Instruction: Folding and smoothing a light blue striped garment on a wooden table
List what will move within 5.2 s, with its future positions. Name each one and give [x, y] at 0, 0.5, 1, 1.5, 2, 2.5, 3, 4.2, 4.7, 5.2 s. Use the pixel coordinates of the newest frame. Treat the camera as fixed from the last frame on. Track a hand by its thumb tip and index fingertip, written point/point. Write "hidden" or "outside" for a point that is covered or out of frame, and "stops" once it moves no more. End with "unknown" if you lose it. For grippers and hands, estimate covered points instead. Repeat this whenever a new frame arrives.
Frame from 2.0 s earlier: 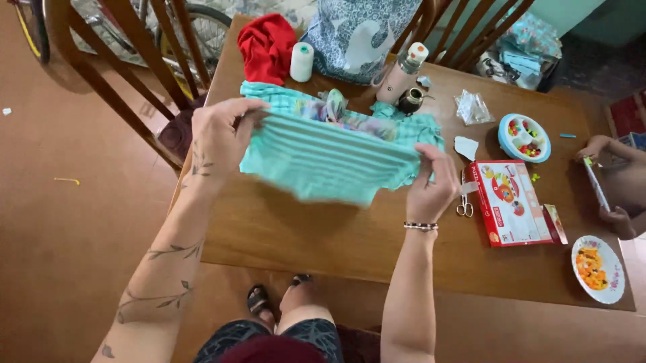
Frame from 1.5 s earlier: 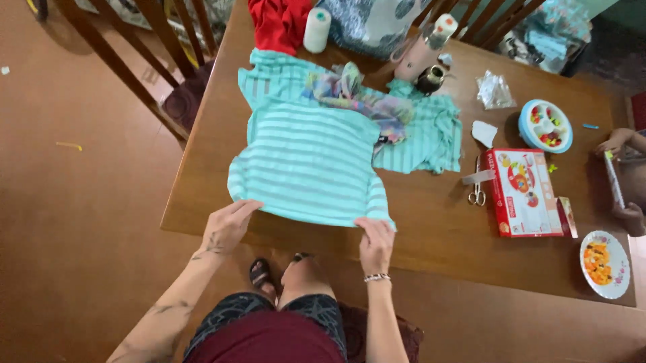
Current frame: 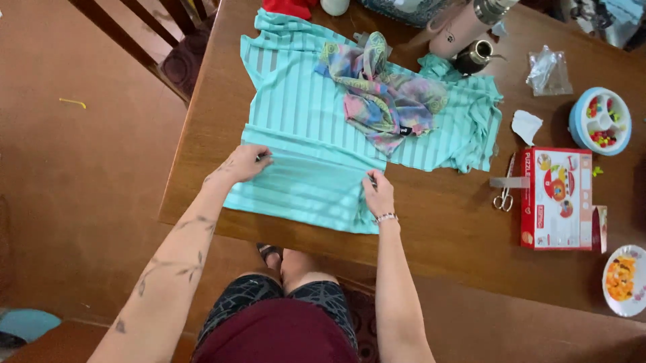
small light blue striped fabric piece: [308, 187] [312, 170] [315, 165] [315, 164] [315, 164] [316, 163] [316, 164] [310, 187] [304, 185] [301, 191]
left hand: [269, 161]/[268, 162] [272, 146]/[271, 151] [279, 129]/[275, 131] [275, 127]/[273, 130] [277, 127]/[272, 128] [272, 124]/[271, 126] [259, 126]/[255, 118] [296, 182]/[290, 156] [294, 231]/[306, 210] [282, 244]/[296, 216]
right hand: [364, 179]/[364, 177] [363, 161]/[364, 159] [364, 151]/[365, 150] [363, 150]/[366, 151] [363, 149]/[367, 150] [365, 151]/[369, 150] [376, 147]/[383, 144] [371, 194]/[383, 181] [310, 234]/[308, 221] [318, 248]/[329, 225]

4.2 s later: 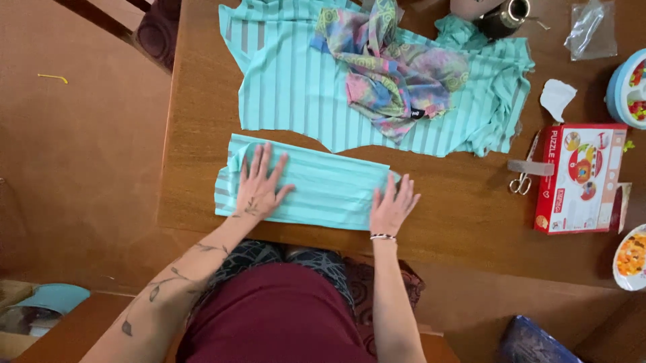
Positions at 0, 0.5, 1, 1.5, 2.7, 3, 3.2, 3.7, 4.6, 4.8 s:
small light blue striped fabric piece: [311, 186] [305, 184] [303, 188] [300, 196] [307, 194] [304, 194] stops
left hand: [296, 184]/[287, 153] [296, 234]/[308, 213] [285, 247]/[298, 219] [268, 257]/[283, 230] [274, 156]/[274, 149] [264, 158]/[264, 154] stops
right hand: [377, 187]/[390, 173] [313, 235]/[311, 222] [323, 247]/[333, 222] [323, 252]/[331, 236] [351, 184]/[357, 184] [353, 184]/[355, 181] [354, 186]/[355, 184] [357, 187]/[356, 189] [335, 188]/[339, 178] [352, 188]/[356, 183]

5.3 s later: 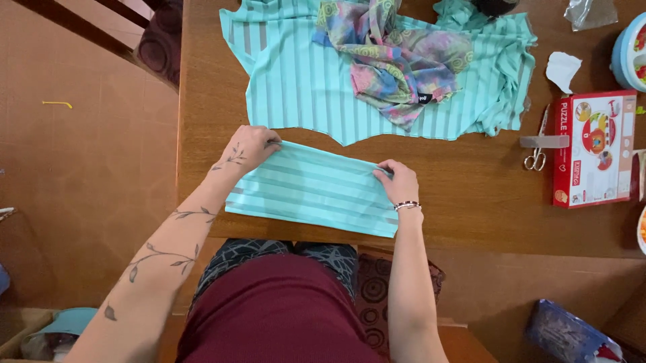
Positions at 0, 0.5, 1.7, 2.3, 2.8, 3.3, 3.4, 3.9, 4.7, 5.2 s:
small light blue striped fabric piece: [317, 188] [319, 185] [350, 167] [331, 219] [317, 206] [322, 189] [318, 190] [317, 187] [313, 198] [311, 207]
left hand: [277, 147]/[277, 145] [278, 144]/[279, 136] [267, 149]/[270, 150] [254, 212]/[258, 209] [279, 170]/[275, 168] [269, 144]/[276, 133] [289, 184]/[299, 175] [286, 258]/[296, 224] [268, 246]/[272, 236] [272, 248]/[263, 244]
right hand: [374, 173]/[377, 169] [377, 172]/[379, 168] [432, 187]/[429, 186] [417, 228]/[416, 225] [382, 192]/[383, 189] [384, 169]/[386, 163] [369, 197]/[368, 185] [331, 252]/[338, 224] [350, 247]/[353, 239] [358, 249]/[356, 247]

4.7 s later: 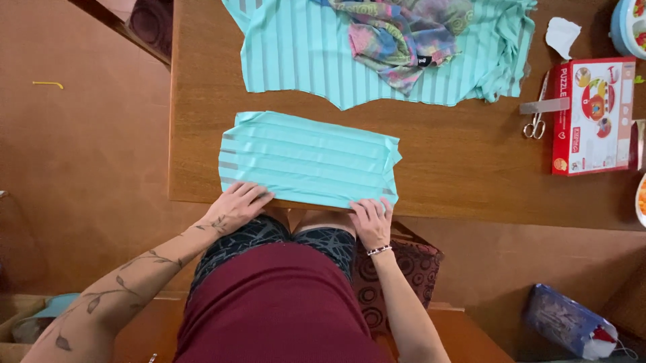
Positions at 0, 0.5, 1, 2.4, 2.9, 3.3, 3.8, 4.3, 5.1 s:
small light blue striped fabric piece: [310, 160] [308, 169] [310, 163] [444, 148] [406, 155] [387, 156] [383, 150] [349, 151] [318, 153]
left hand: [264, 207]/[269, 196] [269, 209]/[260, 205] [266, 186]/[266, 183] [391, 105]/[389, 113] [354, 134]/[349, 135] [342, 135]/[337, 137] [361, 182]/[368, 154] [326, 190]/[332, 149] [303, 166]/[303, 138]
right hand: [348, 211]/[351, 202] [357, 210]/[354, 209] [357, 202]/[356, 198] [463, 214]/[464, 215] [392, 219]/[395, 217] [369, 224]/[368, 220] [380, 173]/[380, 170] [355, 152]/[357, 136] [353, 146]/[347, 138]

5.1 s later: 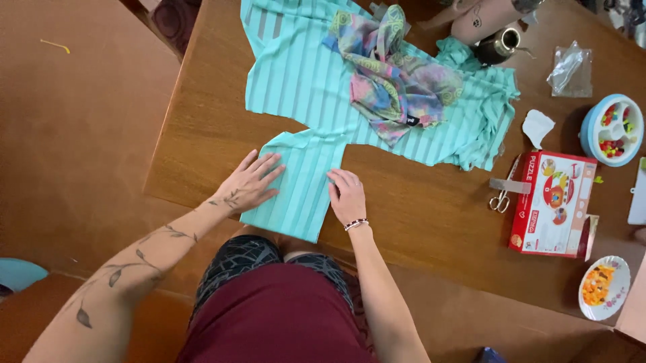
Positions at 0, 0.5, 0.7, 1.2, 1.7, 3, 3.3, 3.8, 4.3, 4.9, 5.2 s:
small light blue striped fabric piece: [298, 182] [296, 182] [296, 182] [296, 182] [296, 182] [297, 176] [297, 175] [279, 160] stops
large light blue striped garment: [360, 89] [360, 89] [360, 89] [361, 89] [363, 83] [357, 74] [357, 74] [357, 74] [357, 74] [355, 72] [351, 69]
left hand: [279, 192]/[285, 167] [265, 138]/[268, 137] [256, 137]/[260, 132] [255, 118]/[254, 109] [261, 85]/[258, 84] [296, 165]/[288, 130] [294, 163]/[284, 130] [281, 141]/[278, 105] [264, 63]/[257, 48] [269, 53]/[269, 48] [255, 56]/[261, 48]
right hand: [330, 184]/[327, 175] [355, 153]/[354, 148] [356, 155]/[354, 150] [350, 142]/[352, 136] [354, 126]/[356, 125] [329, 155]/[337, 134] [318, 166]/[319, 145] [288, 142]/[295, 114] [337, 96]/[347, 85] [337, 106]/[343, 101] [338, 115]/[338, 102]

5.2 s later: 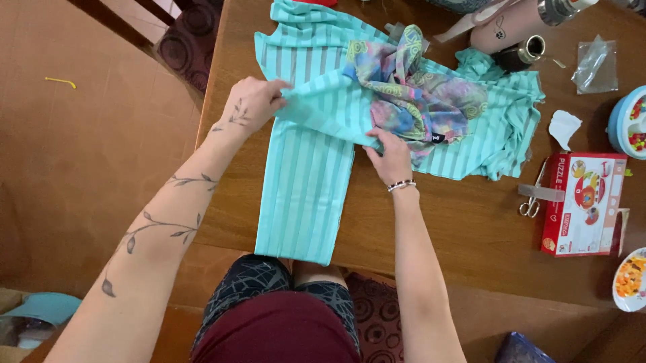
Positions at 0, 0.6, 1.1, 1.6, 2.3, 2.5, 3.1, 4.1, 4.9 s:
small light blue striped fabric piece: [306, 188] [306, 188] [306, 188] [306, 188] [311, 204] [311, 203] [306, 200] stops
left hand: [280, 104]/[286, 95] [272, 124]/[273, 112] [312, 159]/[311, 146] [267, 182]/[256, 180] [304, 221]/[295, 192] [305, 215]/[293, 191] [263, 117]/[263, 108] [282, 140]/[277, 141] [278, 152]/[274, 149]
right hand: [366, 149]/[365, 138] [360, 170]/[354, 160] [360, 174]/[355, 169] [358, 197]/[356, 193] [331, 210]/[330, 193] [331, 212]/[330, 196] [300, 124]/[314, 100] [313, 189]/[311, 185] [311, 229]/[314, 203]

